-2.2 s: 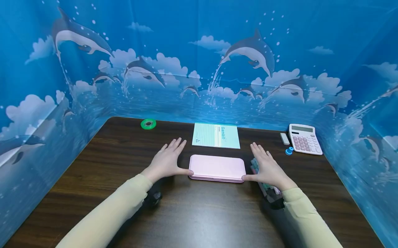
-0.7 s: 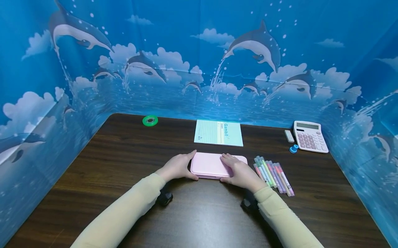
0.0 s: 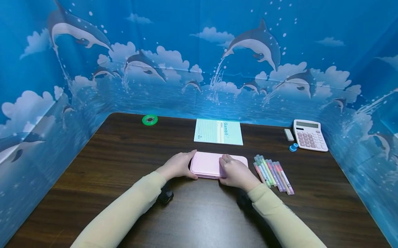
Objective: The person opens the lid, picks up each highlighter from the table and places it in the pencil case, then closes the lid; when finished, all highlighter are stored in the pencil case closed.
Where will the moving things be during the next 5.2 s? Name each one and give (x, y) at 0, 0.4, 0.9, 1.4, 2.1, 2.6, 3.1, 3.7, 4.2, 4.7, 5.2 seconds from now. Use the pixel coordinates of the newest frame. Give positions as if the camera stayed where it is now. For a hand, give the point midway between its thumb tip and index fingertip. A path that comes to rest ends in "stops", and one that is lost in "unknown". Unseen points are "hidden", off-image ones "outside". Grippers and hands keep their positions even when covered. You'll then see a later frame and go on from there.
right hand: (215, 170) (216, 172) (216, 173) (217, 174) (219, 164) (225, 153) (237, 145) (244, 141) (251, 143) (271, 160) (282, 177)

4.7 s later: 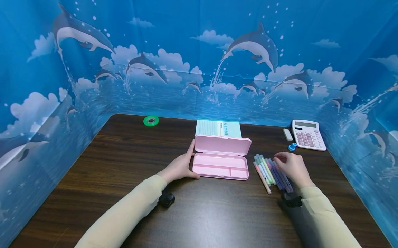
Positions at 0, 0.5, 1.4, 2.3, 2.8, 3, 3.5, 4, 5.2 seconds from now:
pink highlighter: (285, 176) (285, 176) (286, 174) (278, 166) (255, 163) (248, 163) (229, 160) (222, 157) (222, 159)
right hand: (271, 159) (282, 175) (285, 178) (274, 168) (253, 165) (244, 164) (227, 161) (219, 159) (257, 162)

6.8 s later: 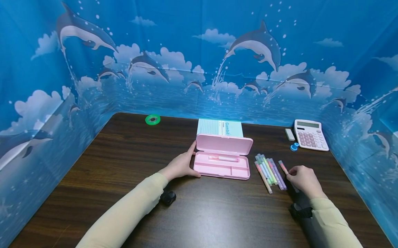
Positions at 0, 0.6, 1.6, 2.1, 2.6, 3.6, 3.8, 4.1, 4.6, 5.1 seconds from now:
peach highlighter: (287, 174) (287, 171) (259, 164) (234, 161) (221, 161) stops
right hand: (285, 176) (283, 174) (256, 165) (235, 164) (217, 162) (248, 164) (255, 166) (266, 167) (274, 173) (276, 173)

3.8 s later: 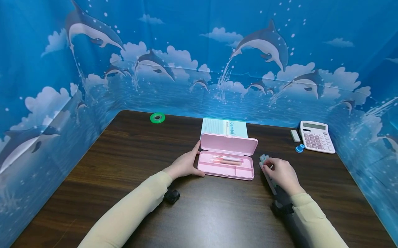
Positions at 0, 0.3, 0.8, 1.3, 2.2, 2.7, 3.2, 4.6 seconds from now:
lavender highlighter: (284, 175) (284, 175) (284, 175) (285, 175) (286, 170) (274, 166) (255, 163) (232, 161)
right hand: (259, 166) (271, 168) (278, 174) (281, 174) (281, 172) (269, 167) (250, 163) (232, 160)

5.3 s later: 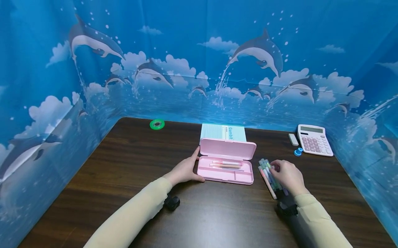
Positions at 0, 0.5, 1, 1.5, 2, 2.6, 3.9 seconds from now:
magenta-purple highlighter: (280, 179) (280, 179) (282, 179) (283, 176) (278, 169) (259, 166) (229, 167)
right hand: (266, 169) (274, 176) (278, 178) (279, 178) (274, 171) (255, 167) (225, 166)

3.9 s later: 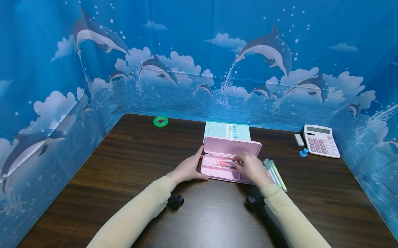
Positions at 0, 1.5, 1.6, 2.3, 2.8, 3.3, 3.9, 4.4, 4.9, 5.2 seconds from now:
yellow highlighter: (280, 176) (279, 176) (279, 176) (281, 175) (276, 171) (255, 169) (234, 171) (221, 172) stops
right hand: (228, 164) (276, 176) (276, 177) (279, 177) (273, 174) (252, 172) (229, 172) (216, 173) (222, 169) (238, 168)

